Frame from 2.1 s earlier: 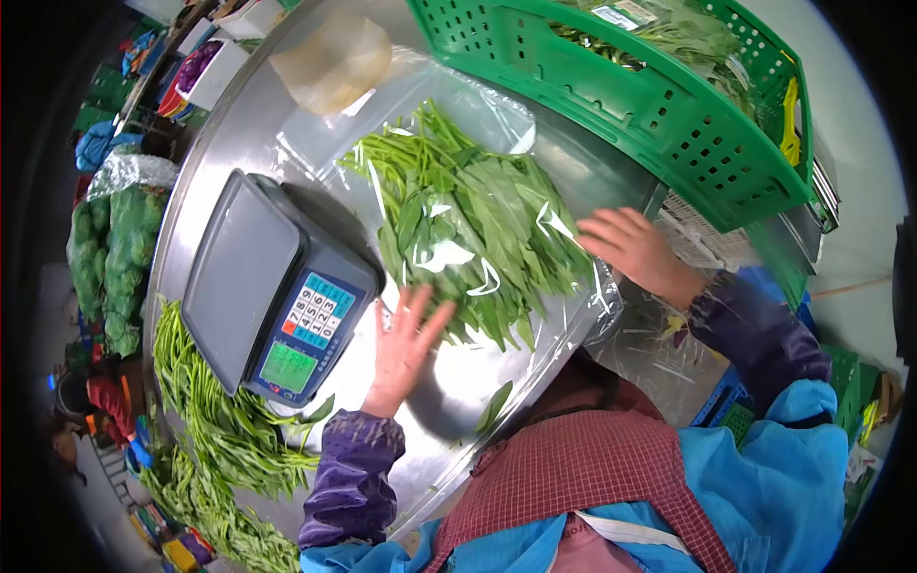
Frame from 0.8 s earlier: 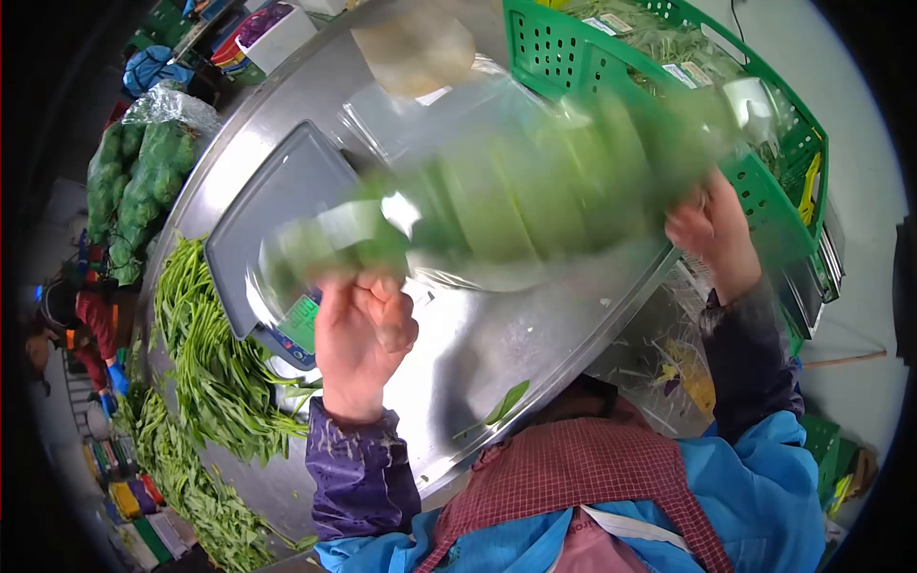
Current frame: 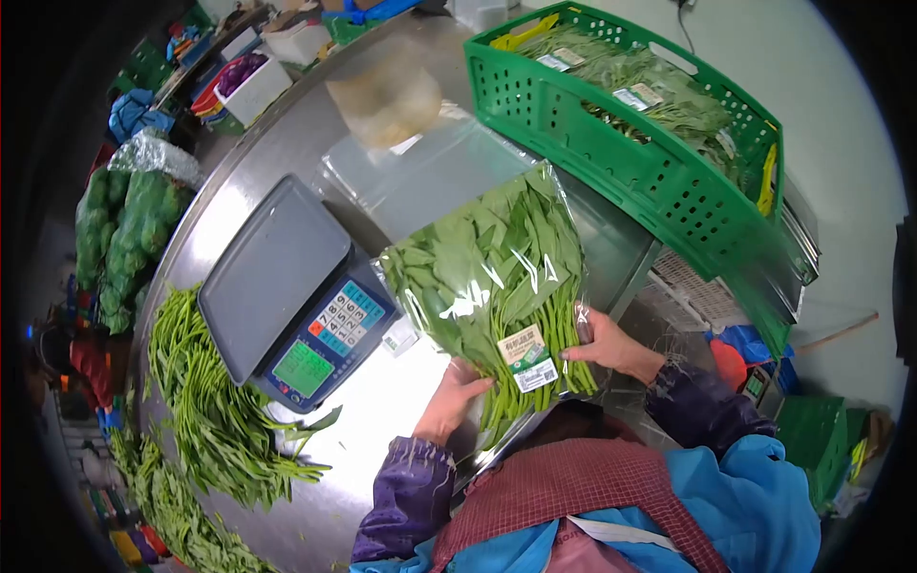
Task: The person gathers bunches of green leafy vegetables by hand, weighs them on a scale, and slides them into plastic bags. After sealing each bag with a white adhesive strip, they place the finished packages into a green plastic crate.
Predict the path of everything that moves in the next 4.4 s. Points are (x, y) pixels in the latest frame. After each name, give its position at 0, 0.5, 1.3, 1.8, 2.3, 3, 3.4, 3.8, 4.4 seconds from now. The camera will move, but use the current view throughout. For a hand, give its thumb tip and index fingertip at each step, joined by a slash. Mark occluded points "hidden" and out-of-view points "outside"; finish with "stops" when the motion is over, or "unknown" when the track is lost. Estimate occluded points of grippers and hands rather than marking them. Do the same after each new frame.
clear bag of leafy greens with label: (494, 294) (507, 288) outside (725, 112) (675, 126) hidden hidden hidden hidden
bunch of water spinach: hidden hidden hidden hidden hidden (259, 452) (259, 452) (255, 468) (205, 567)
translucent beige plastic sheet: (387, 103) (387, 103) (387, 103) (387, 103) (387, 103) (392, 69) (436, 207) (219, 400) (219, 400)
left hand: (491, 384)/(488, 351) (496, 382)/(491, 355) (540, 308)/(526, 275) (533, 293)/(524, 275) (491, 344)/(480, 330) (383, 429)/(381, 425) (294, 467)/(295, 475) (283, 479)/(286, 476) outside/(236, 572)

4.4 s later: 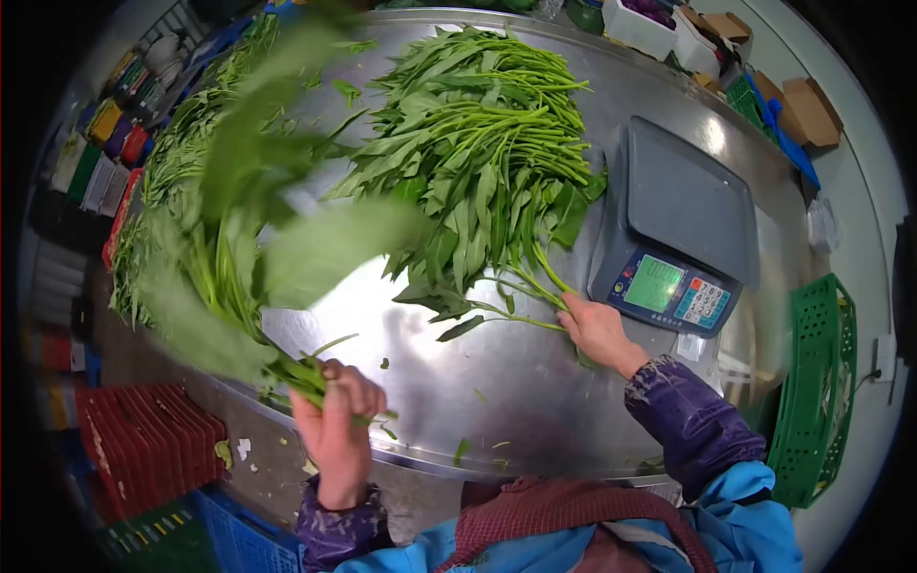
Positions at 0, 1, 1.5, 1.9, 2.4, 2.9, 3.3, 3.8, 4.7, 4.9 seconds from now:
bunch of water spinach: (244, 279) (399, 332) (301, 319) (398, 284) (431, 239) (435, 264) (443, 247) (432, 254) (480, 383) (482, 385)
left hand: (333, 381)/(341, 370) (482, 343)/(490, 335) (427, 307)/(424, 296) (503, 288)/(500, 282) (522, 271)/(511, 252) (511, 297)/(506, 284) (520, 285)/(515, 268) (481, 295)/(492, 272) (542, 446)/(539, 425) (522, 432)/(518, 413)
right hand: (562, 319)/(570, 309) (553, 319)/(556, 307) (550, 158)/(536, 101) (541, 167)/(528, 131) (538, 268)/(519, 227) (540, 230)/(535, 170) (528, 265)/(522, 243) (518, 234)/(508, 178) (556, 408)/(540, 408) (542, 403)/(530, 401)

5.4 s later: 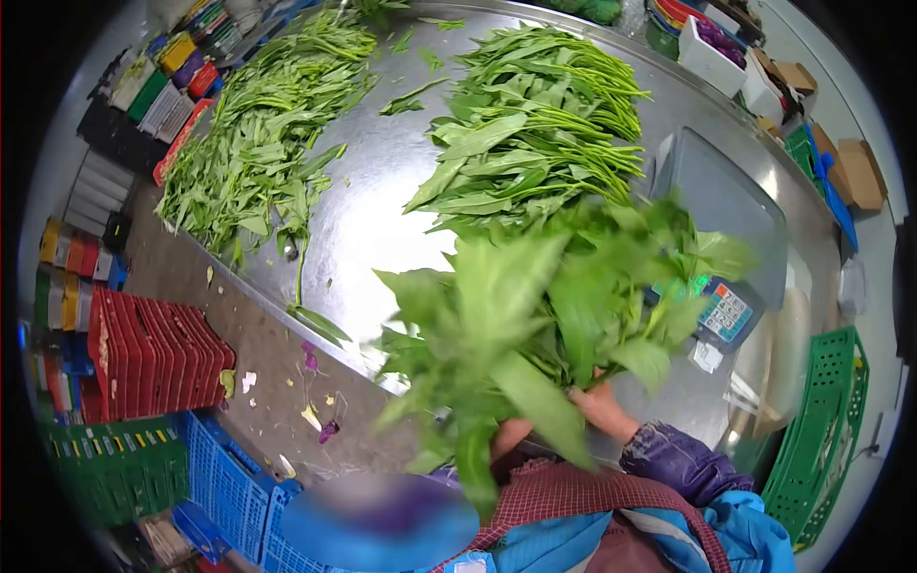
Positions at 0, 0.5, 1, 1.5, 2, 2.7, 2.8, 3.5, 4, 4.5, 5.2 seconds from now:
bunch of water spinach: (537, 322) (570, 315) (668, 273) (770, 208) (771, 215) (771, 215) (771, 215) (811, 354) (756, 394) (749, 395) (754, 444)
translucent beige plastic sheet: (774, 365) (774, 365) (774, 365) (774, 365) (778, 349) (754, 398) (741, 417) (741, 417) (741, 417) (738, 434) (745, 450)
left hand: (539, 390)/(538, 378) (559, 393)/(559, 369) (660, 330)/(662, 310) (756, 219)/(749, 223) (700, 203)/(684, 188) (713, 206)/(686, 190) (732, 202)/(705, 195) (805, 368)/(804, 355) (742, 430)/(737, 421) (723, 388)/(722, 378) (761, 389)/(767, 395)
right hand: (566, 383)/(563, 367) (582, 396)/(580, 375) (666, 350)/(675, 325) (778, 222)/(762, 220) (791, 324)/(799, 314) (785, 372)/(791, 351) (803, 308)/(799, 300) (814, 384)/(811, 382) (748, 442)/(748, 433) (779, 441)/(782, 434) (722, 508)/(725, 505)

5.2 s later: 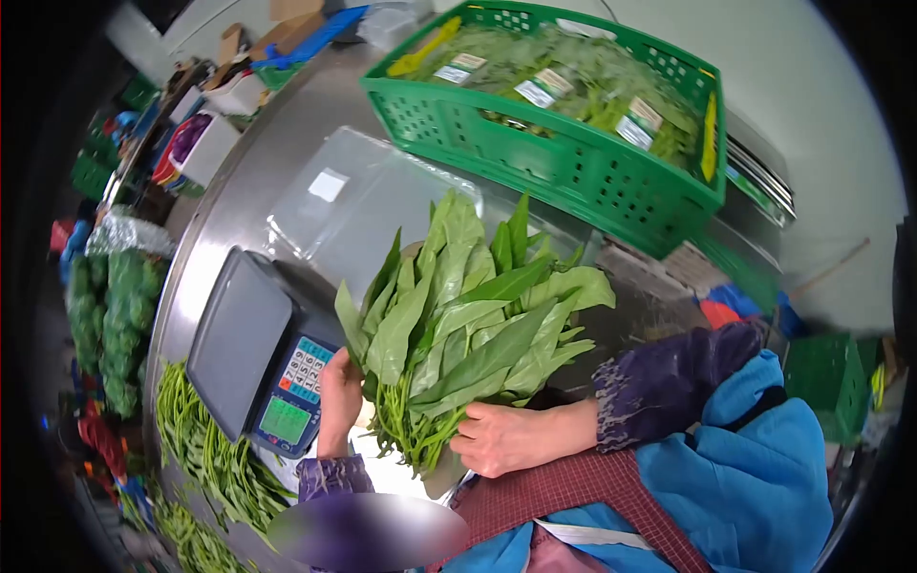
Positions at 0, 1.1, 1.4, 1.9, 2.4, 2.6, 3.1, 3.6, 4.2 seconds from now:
bunch of water spinach: (451, 337) (497, 331) (477, 318) (478, 320) (477, 328) (476, 329) (481, 332) (474, 336) (472, 335)
translucent beige plastic sheet: (437, 380) (454, 336) stops
left hand: (357, 364)/(369, 346) (437, 311)/(438, 286) (535, 347)/(540, 310) (546, 363)/(538, 355) (548, 381)/(545, 362) (553, 377)/(557, 349) (548, 374)/(539, 371) (522, 368)/(526, 346) (522, 383)/(530, 367)
right hand: (484, 458)/(486, 447) (524, 417)/(521, 406) (589, 329)/(597, 318) (556, 389)/(557, 379) (575, 312)/(569, 303) (577, 315)/(572, 303) (597, 334)/(595, 323) (606, 335)/(600, 323) (577, 333)/(573, 326)

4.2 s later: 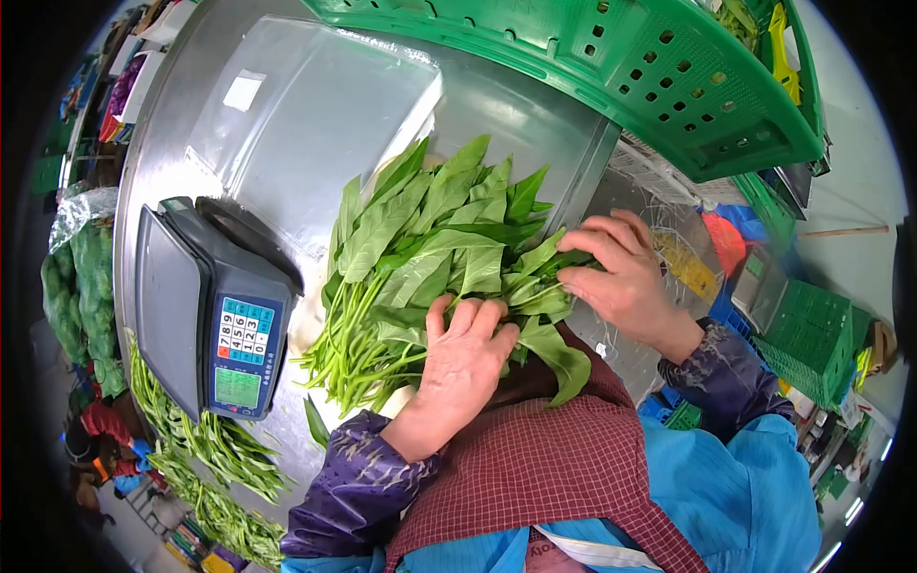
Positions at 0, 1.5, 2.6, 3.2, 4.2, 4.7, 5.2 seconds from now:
translucent beige plastic sheet: (387, 304) (387, 304) (387, 304) (387, 304) (387, 304) (387, 304) (390, 341)
left hand: (498, 348)/(510, 327) (468, 325)/(469, 314) (491, 325)/(495, 286) (478, 311)/(471, 293) (511, 321)/(511, 307) (477, 406)/(470, 368) (438, 420)/(430, 393)
right hand: (581, 288)/(575, 277) (651, 250)/(652, 235) (595, 293)/(603, 259) (607, 287)/(615, 258) (582, 305)/(573, 277) (671, 268)/(674, 257) (272, 271)/(280, 250)

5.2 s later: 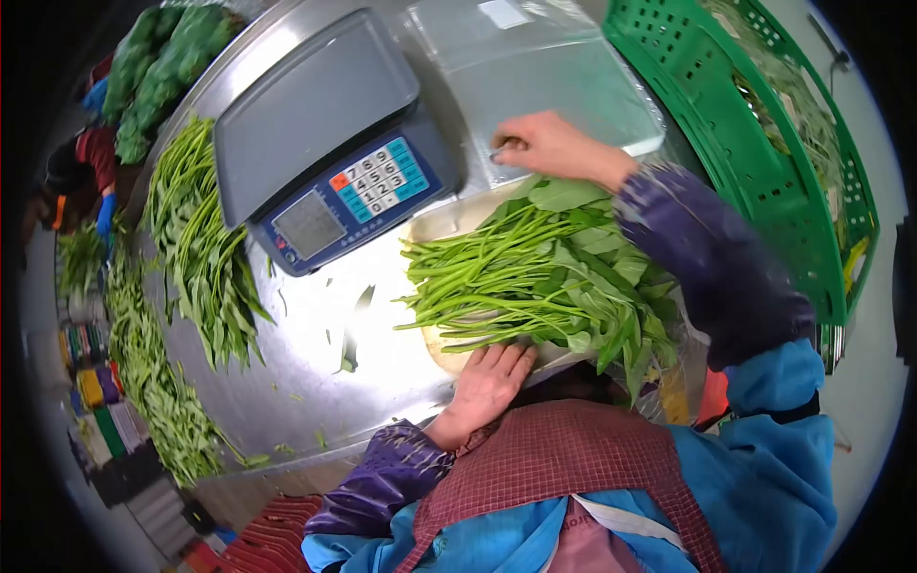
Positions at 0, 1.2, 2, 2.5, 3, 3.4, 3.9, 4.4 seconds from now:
bunch of water spinach: (542, 279) (648, 290) (622, 293) (646, 281) (640, 239) (612, 210) (643, 117) (705, 195)
translucent beige plastic sheet: (502, 286) (645, 282) (629, 302) (642, 285) (633, 240) (604, 213) (632, 136) (700, 203)
clear plastic bag with label: (537, 86) (540, 86) (533, 86) (533, 89) (529, 88) (535, 92) (549, 59) (675, 66)
left hand: (517, 376)/(533, 347) (601, 180)/(601, 162) (587, 137)/(586, 133) (567, 120)/(571, 113) (585, 102)/(590, 94) (585, 196)/(602, 144) (524, 213)/(525, 164) (604, 238)/(572, 154)
right hand: (500, 154)/(504, 146) (681, 333)/(697, 263) (666, 353)/(694, 297) (667, 318)/(696, 271) (657, 249)/(681, 208) (619, 192)/(629, 159) (659, 130)/(666, 92) (749, 238)/(755, 182)

